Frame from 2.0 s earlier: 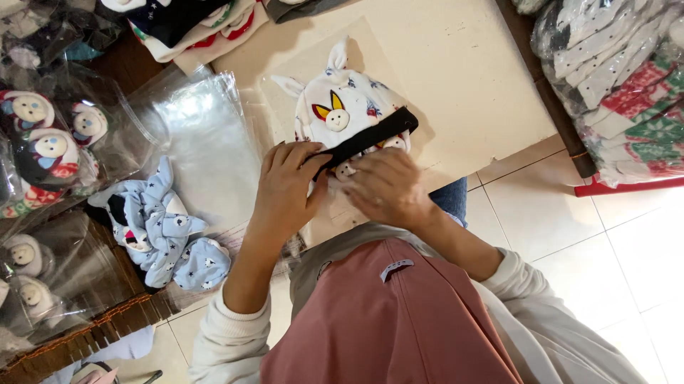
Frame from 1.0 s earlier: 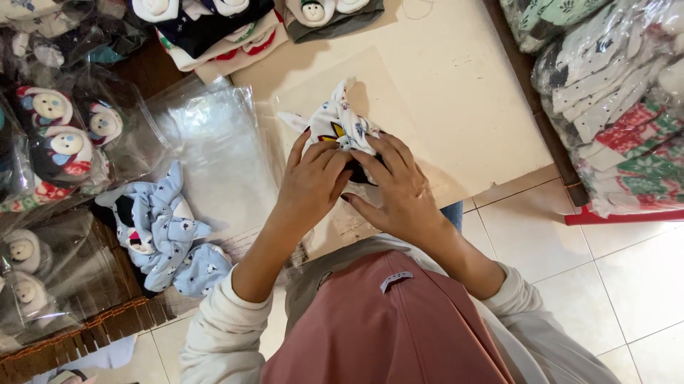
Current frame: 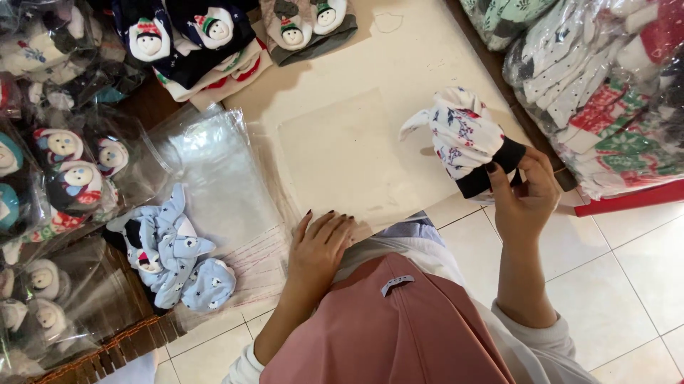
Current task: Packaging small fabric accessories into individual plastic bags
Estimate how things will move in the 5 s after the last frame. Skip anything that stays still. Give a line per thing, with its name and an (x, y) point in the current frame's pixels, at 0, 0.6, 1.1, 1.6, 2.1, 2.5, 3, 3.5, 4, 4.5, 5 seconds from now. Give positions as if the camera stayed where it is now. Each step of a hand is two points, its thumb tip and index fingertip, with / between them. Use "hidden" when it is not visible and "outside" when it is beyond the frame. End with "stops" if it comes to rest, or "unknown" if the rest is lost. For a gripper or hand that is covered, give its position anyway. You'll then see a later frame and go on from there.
white bunny hat with booties set: (472, 144) (461, 156) (435, 194) (386, 193) (383, 218) (408, 161) (420, 224) (386, 195) (401, 164) (375, 182) (337, 161)
clear plastic bag: (342, 158) (345, 159) (318, 140) (309, 142) (327, 145) (320, 146) (329, 148) (313, 146) (320, 144) (317, 146) (305, 145)
left hand: (347, 233)/(352, 221) (340, 226)/(337, 220) (354, 165)/(317, 144) (318, 159)/(319, 154) (344, 169)/(310, 144) (326, 179)/(319, 152) (345, 175)/(317, 151) (327, 178)/(317, 155) (329, 180)/(332, 163) (329, 180)/(334, 164) (331, 189)/(342, 182)
right hand: (496, 165)/(508, 162) (484, 177)/(493, 170) (465, 224)/(473, 212) (418, 212)/(425, 205) (425, 223)/(428, 215) (430, 177)/(432, 171) (474, 228)/(471, 216) (417, 201)/(419, 192) (432, 165)/(433, 165) (393, 205)/(398, 195) (350, 187)/(356, 177)

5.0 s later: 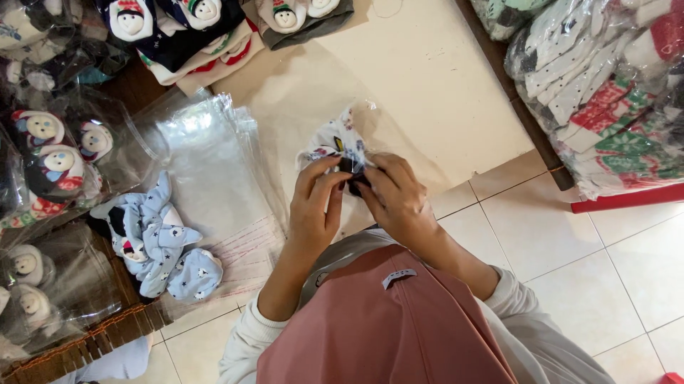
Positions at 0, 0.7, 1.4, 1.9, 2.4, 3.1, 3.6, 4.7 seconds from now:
white bunny hat with booties set: (344, 151) (357, 177) (369, 170) (361, 170) (349, 162) (346, 161) (347, 161) (341, 161)
clear plastic bag: (326, 133) (327, 142) (349, 138) (339, 139) (331, 134) (325, 133) (324, 133) (317, 135)
left hand: (337, 180)/(349, 174) (350, 218)/(329, 190) (340, 225)/(325, 196) (328, 224)/(321, 188) (311, 206)/(310, 186) (305, 208)/(301, 185) (341, 207)/(327, 172) (333, 199)/(313, 169)
right hand: (356, 179)/(363, 169) (401, 174)/(399, 142) outside (418, 204)/(423, 143) (390, 184)/(391, 167) (385, 182)/(404, 149) (400, 181)/(399, 169) (374, 210)/(380, 191)

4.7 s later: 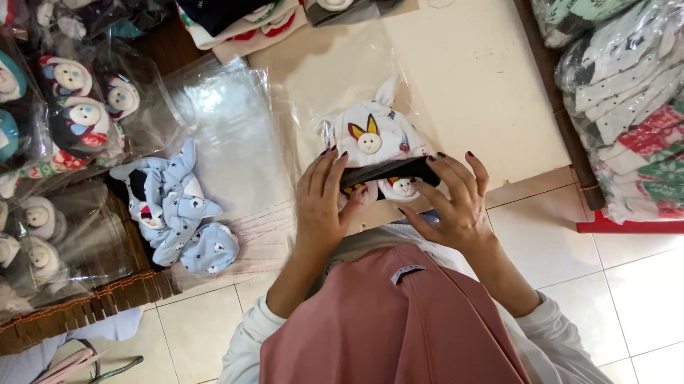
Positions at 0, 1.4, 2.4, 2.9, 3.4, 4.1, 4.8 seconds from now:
white bunny hat with booties set: (376, 149) (379, 156) (369, 154) (374, 151) (369, 149) (370, 123) (375, 105)
clear plastic bag: (355, 119) (369, 118) (357, 122) (366, 115) (361, 115) (365, 101) (375, 105)
left hand: (362, 186)/(347, 154) (334, 199)/(333, 170) (329, 199)/(325, 175) (333, 196)/(329, 165) (320, 190)/(317, 162) (310, 143)/(315, 105) (277, 100)/(294, 57)
right hand: (403, 202)/(412, 183) (432, 164)/(423, 164) (415, 169)/(423, 150) (411, 157)/(432, 167) (423, 177)/(421, 160) (425, 130)/(432, 134) (468, 68)/(492, 88)

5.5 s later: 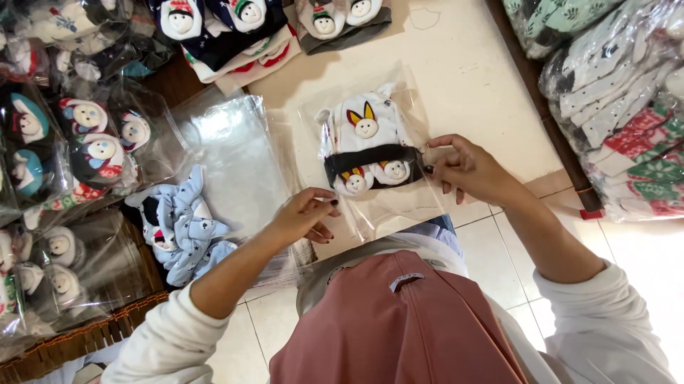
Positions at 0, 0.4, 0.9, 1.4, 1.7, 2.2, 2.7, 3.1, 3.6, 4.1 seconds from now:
white bunny hat with booties set: (370, 144) (372, 132) (371, 148) (373, 145) (373, 142) (373, 134) (372, 142) (370, 127) (395, 133) (399, 139)
clear plastic bag: (372, 151) (376, 144) (378, 154) (379, 152) (377, 150) (373, 136) (373, 145) (373, 133) (397, 144) (401, 153)
left hand: (329, 208)/(332, 197) (321, 188)/(324, 184) (334, 216)/(340, 203) (339, 209)/(344, 204) (331, 206)/(336, 202) (319, 181)/(317, 179) (326, 193)/(329, 185) (314, 171)/(312, 165) (345, 198)/(344, 192) (346, 193)/(350, 188)
right hand: (437, 174)/(430, 146) (451, 151)/(451, 117) (449, 174)/(439, 149) (447, 167)/(440, 173) (446, 166)/(439, 164) (452, 157)/(448, 156) (439, 169)/(431, 165) (441, 144)/(438, 146) (459, 145)/(459, 142) (466, 170)/(465, 168)

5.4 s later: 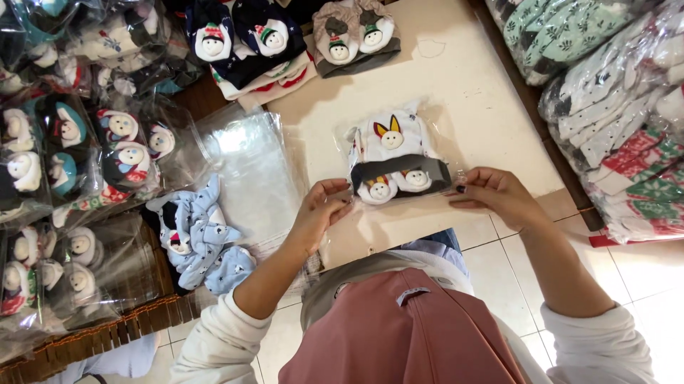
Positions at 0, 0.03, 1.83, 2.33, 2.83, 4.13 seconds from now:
right hand: (460, 190)/(459, 184) (461, 187)/(459, 181) (398, 174)/(389, 170) (403, 179)/(396, 174) (374, 184)/(367, 173) (414, 181)/(402, 177)

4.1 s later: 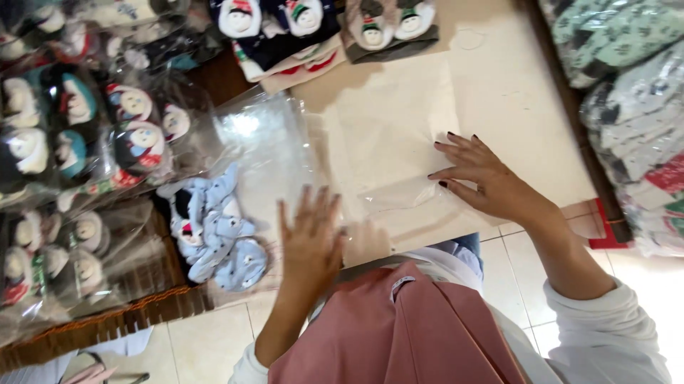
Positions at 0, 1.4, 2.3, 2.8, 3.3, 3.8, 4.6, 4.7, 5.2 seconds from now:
pink striped hat with gray brim: (391, 38) (377, 21) (458, 157) (458, 157) (458, 157) (457, 156) (458, 150) (457, 149) (456, 155)
pink striped snowman bootie: (370, 25) (367, 10) (438, 156) (421, 147) (403, 152) (407, 145) (407, 145) (407, 145) (416, 164)
pink striped snowman bootie: (413, 16) outside (482, 147) (482, 147) (465, 144) (555, 134) (462, 180) (460, 180) hidden
left hand: (345, 230)/(341, 196) (396, 236)/(396, 209) (390, 241)/(383, 214) (384, 246)/(381, 221) (426, 203)/(429, 174) (436, 178)/(430, 172) (448, 167)/(444, 166) (450, 167)/(445, 165) (429, 202)/(418, 153)
right hand: (444, 182)/(431, 178) (383, 21)/(390, 5) (439, 170)/(460, 141) (416, 175)/(416, 168) (454, 175)/(453, 151) (570, 151)/(576, 135) (465, 190)/(466, 179) (457, 187)/(457, 176) (450, 211)/(451, 190)

